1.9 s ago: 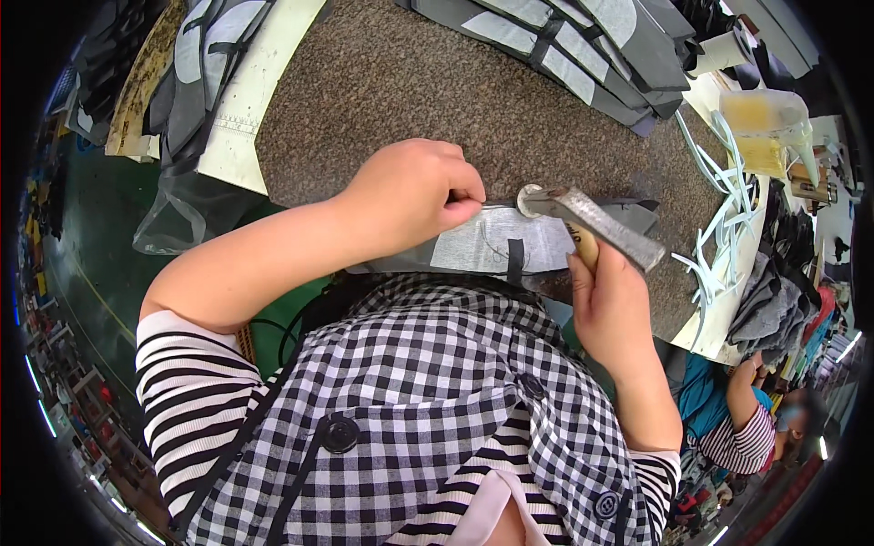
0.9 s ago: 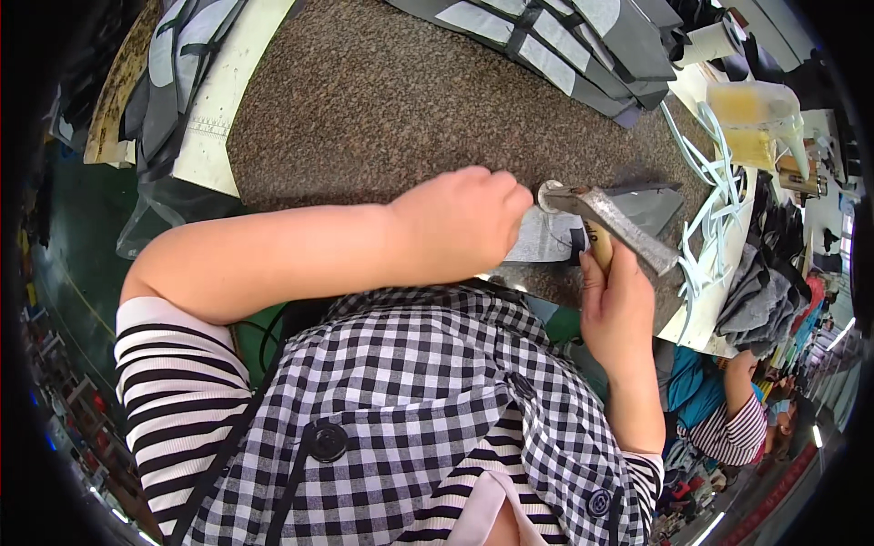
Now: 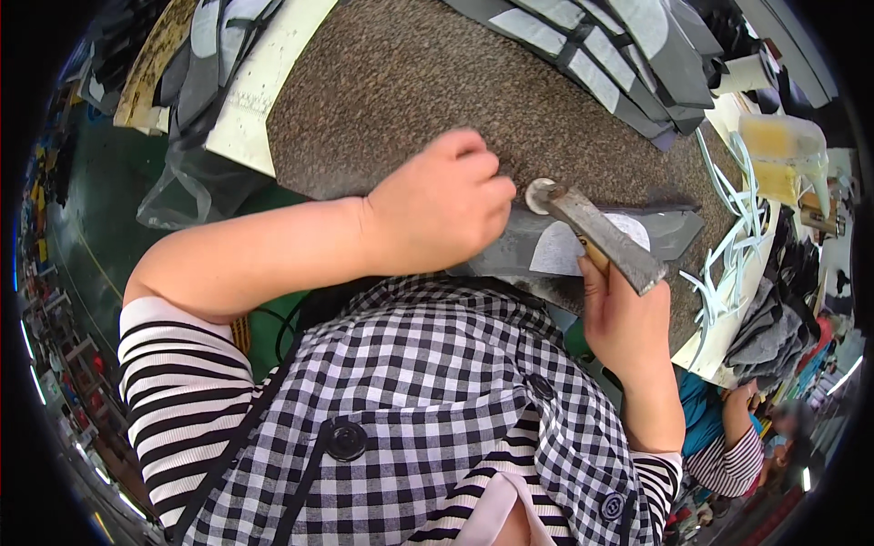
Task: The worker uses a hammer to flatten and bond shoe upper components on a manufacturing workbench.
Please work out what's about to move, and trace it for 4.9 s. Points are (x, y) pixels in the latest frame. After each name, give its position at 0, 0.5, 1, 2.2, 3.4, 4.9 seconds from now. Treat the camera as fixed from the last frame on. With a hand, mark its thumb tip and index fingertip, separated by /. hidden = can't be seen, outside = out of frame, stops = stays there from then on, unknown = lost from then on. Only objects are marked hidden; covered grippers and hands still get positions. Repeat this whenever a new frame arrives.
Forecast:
wooden-handled metal hammer: (595, 248) (574, 240) (575, 239) (697, 264) (641, 164) (624, 260)
gray shoe upper with white patch: (584, 242) (574, 238) (568, 238) (450, 89) (224, 9) (224, 9)
gray shoe upper with white patch: hidden hidden hidden hidden (436, 43) (455, 206)
left hand: (475, 212)/(498, 201) (472, 201)/(465, 198) (473, 215)/(474, 192) (395, 164)/(399, 71) (557, 69)/(561, 52) (549, 198)/(559, 184)
right hand: (586, 277)/(591, 249) (568, 263)/(571, 237) (567, 257)/(568, 237) (678, 275)/(671, 258) (633, 156)/(618, 161) (614, 274)/(619, 262)

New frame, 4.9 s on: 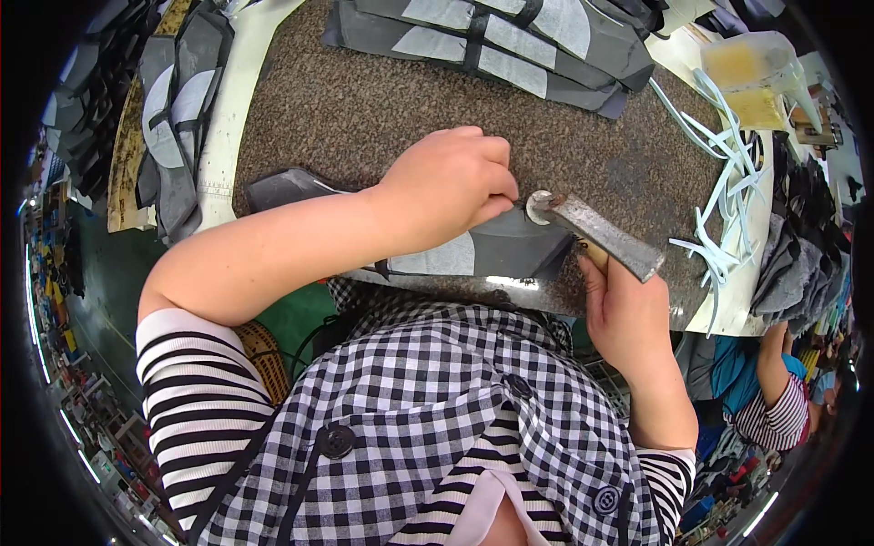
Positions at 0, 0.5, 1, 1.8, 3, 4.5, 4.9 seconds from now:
wooden-handled metal hammer: (595, 248) (592, 236) (577, 245) (546, 256) (590, 244) (539, 254) (602, 229)
gray shoe upper with white patch: (410, 242) (407, 259) (391, 268) (381, 293) (495, 262) (460, 283) (564, 247)
left hand: (500, 208)/(508, 191) (487, 219)/(501, 200) (467, 225)/(473, 210) (421, 250)/(424, 236) (485, 220)/(493, 203) (445, 252)/(440, 242) (491, 240)/(507, 227)
right hand: (588, 266)/(591, 251) (587, 258)/(592, 234) (572, 260)/(575, 241) (533, 271)/(534, 252) (581, 259)/(585, 245) (545, 258)/(549, 237) (590, 259)/(599, 243)

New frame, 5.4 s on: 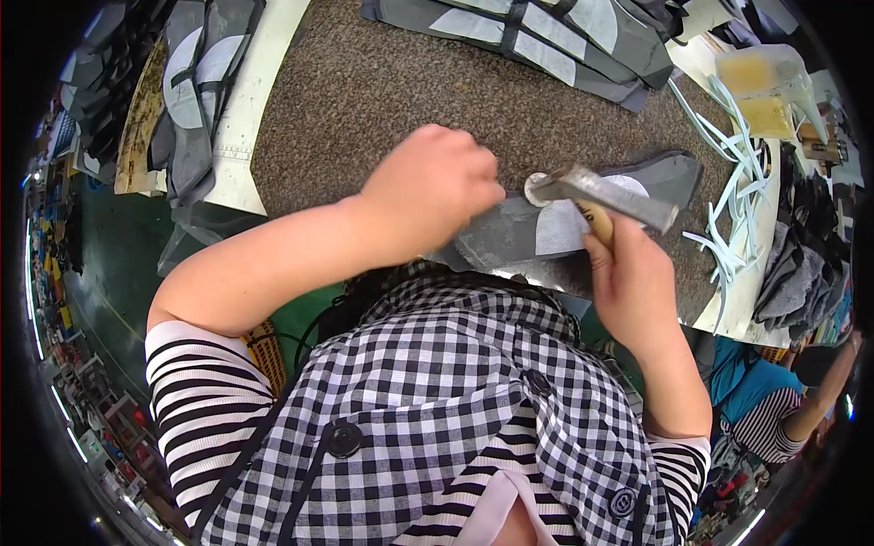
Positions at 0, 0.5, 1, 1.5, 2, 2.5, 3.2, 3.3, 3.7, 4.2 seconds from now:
wooden-handled metal hammer: (597, 220) (572, 219) (573, 211) (582, 211) (581, 210) (691, 216) (642, 113) (626, 102) (600, 111) (631, 132)
gray shoe upper with white patch: (584, 216) (582, 214) (573, 217) (574, 213) (569, 218) (522, 193) (184, 75) stops
gray shoe upper with white patch: (567, 11) (567, 11) (567, 11) (567, 11) (567, 11) (567, 11) (567, 11) outside outside (452, 216)
left hand: (479, 210)/(497, 196) (469, 199)/(475, 179) (468, 205)/(470, 190) (461, 230)/(472, 198) (452, 236)/(461, 211) (472, 228)/(511, 149) outside (620, 27)/(627, 9) (648, 17)/outside (531, 195)/(531, 175)
right hand: (595, 249)/(602, 229) (568, 240)/(576, 215) (568, 233)/(566, 212) (564, 228)/(564, 212) (582, 229)/(583, 211) (684, 219)/(671, 208) (626, 116)/(614, 125) (613, 109)/(601, 119) (583, 112)/(579, 126) (617, 144)/(613, 155)

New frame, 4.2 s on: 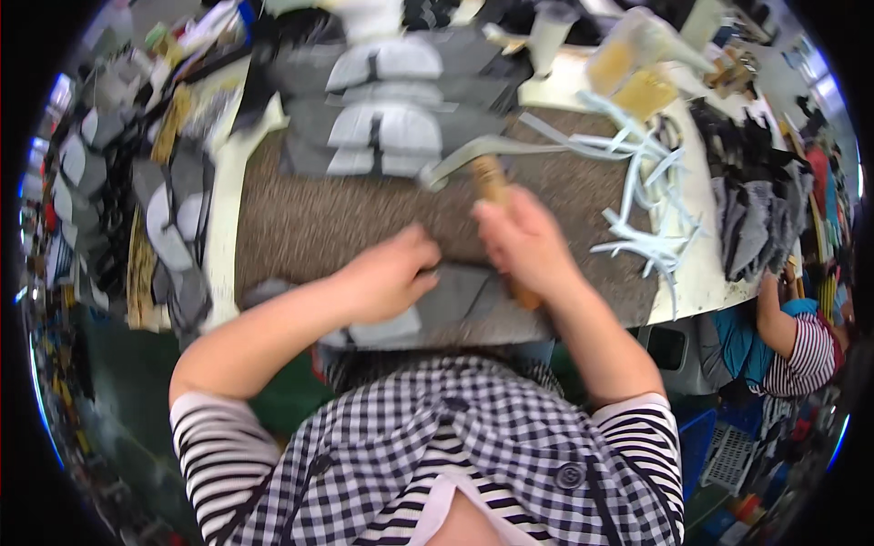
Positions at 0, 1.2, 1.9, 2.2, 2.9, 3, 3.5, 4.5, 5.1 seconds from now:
wooden-handled metal hammer: (493, 194) (517, 266) (503, 259) (501, 269) (493, 273) (490, 275) (527, 245) (499, 284) (477, 282)
gray shoe upper with white patch: (382, 311) (371, 308) (379, 313) (376, 314) (385, 326) (389, 325) (425, 312) (437, 303) (428, 309)
left hand: (432, 278)/(429, 262) (436, 258)/(439, 246) (426, 275)/(431, 260) (425, 292)/(432, 273) (391, 296)/(394, 289) (394, 304)/(396, 293) (428, 276)/(428, 272) (416, 295)/(412, 288) (383, 308)/(384, 300)
right hand: (482, 210)/(488, 219) (516, 285)/(522, 267) (505, 276)/(507, 256) (499, 278)/(500, 263) (487, 291)/(487, 276) (476, 293)/(474, 277) (520, 271)/(524, 255) (493, 296)/(494, 279) (468, 300)/(470, 284)

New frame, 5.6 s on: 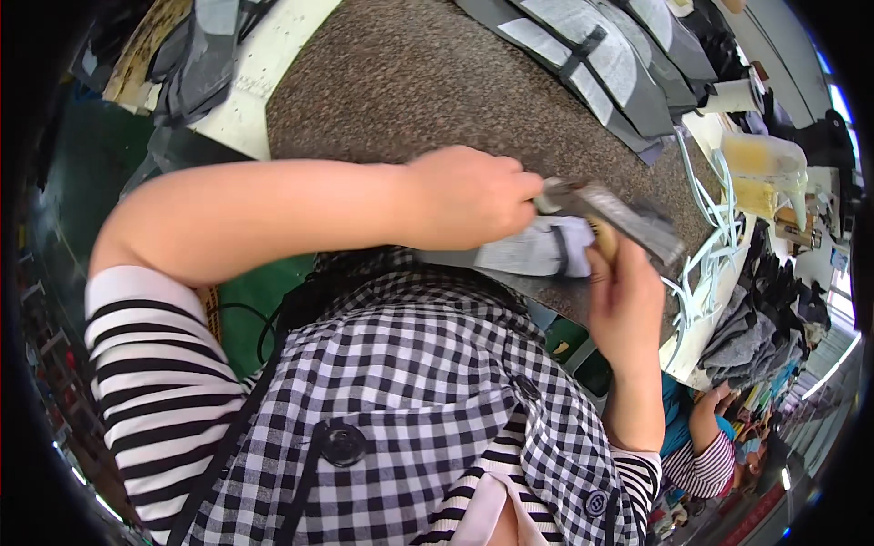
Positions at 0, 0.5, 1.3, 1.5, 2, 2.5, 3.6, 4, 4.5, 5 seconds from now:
wooden-handled metal hammer: (602, 236) (603, 265) (575, 244) (575, 230) (595, 225) (572, 236) (638, 206) (640, 142) (631, 134) (652, 233)
gray shoe upper with white patch: (549, 243) (589, 243) (581, 240) (574, 236) (573, 239) (573, 237) outside outside stops
gray shoe upper with white patch: hidden hidden hidden hidden hidden hidden outside outside outside (432, 182)
left hand: (504, 224)/(504, 214) (516, 215)/(532, 206) (477, 200)/(492, 191) (483, 202)/(488, 191) (475, 217)/(479, 203) (475, 214)/(477, 202) outside outside outside (547, 202)/(556, 187)
right hand: (595, 254)/(602, 237) (595, 270)/(603, 260) (568, 258)/(575, 238) (566, 253)/(571, 233) (574, 239)/(577, 225) (561, 246)/(569, 232) (639, 210)/(623, 212) (634, 140)/(618, 143) (630, 126)/(613, 130) (632, 241)/(626, 240)

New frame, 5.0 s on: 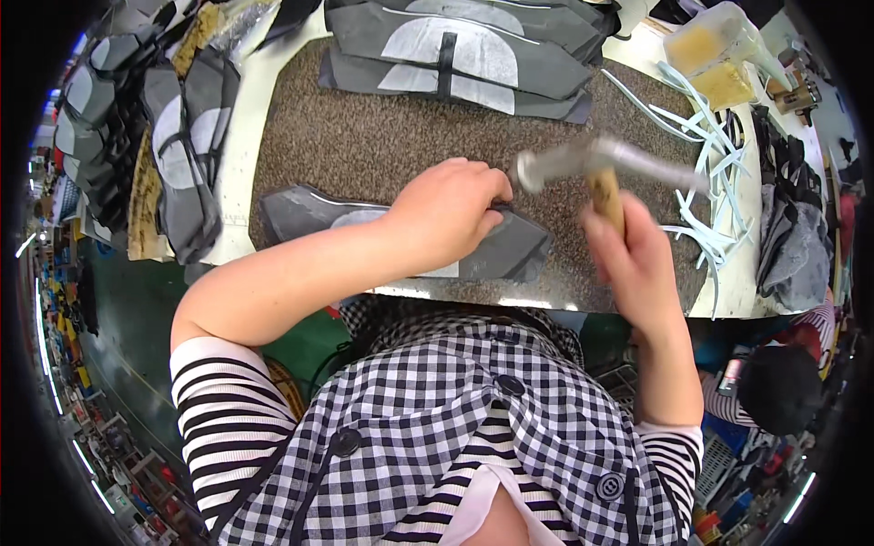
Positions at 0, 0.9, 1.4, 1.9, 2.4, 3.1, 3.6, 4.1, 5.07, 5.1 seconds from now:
wooden-handled metal hammer: (606, 199) (577, 245) (572, 239) (554, 243) (539, 245) (584, 238) (572, 239) (562, 250) (578, 267) (574, 268)
gray shoe upper with white patch: (403, 240) (395, 253) (400, 252) (400, 264) (413, 270) (469, 269) (468, 264) (471, 270) (516, 243) (516, 241)
left hand: (497, 217)/(500, 200) (477, 216)/(496, 202) (471, 240)/(487, 224) (441, 225)/(450, 218) (440, 236)/(429, 225) (467, 235)/(473, 222) (465, 247)/(487, 223) (464, 235)/(437, 230) (444, 249)/(433, 240) (454, 249)/(443, 241)
right hand: (584, 218)/(586, 219) (566, 261)/(575, 244) (563, 253)/(566, 237) (546, 256)/(550, 239) (528, 254)/(532, 239) (574, 251)/(575, 238) (567, 253)/(565, 238) (553, 263)/(557, 250) (560, 216)/(572, 177) (551, 217)/(562, 175)

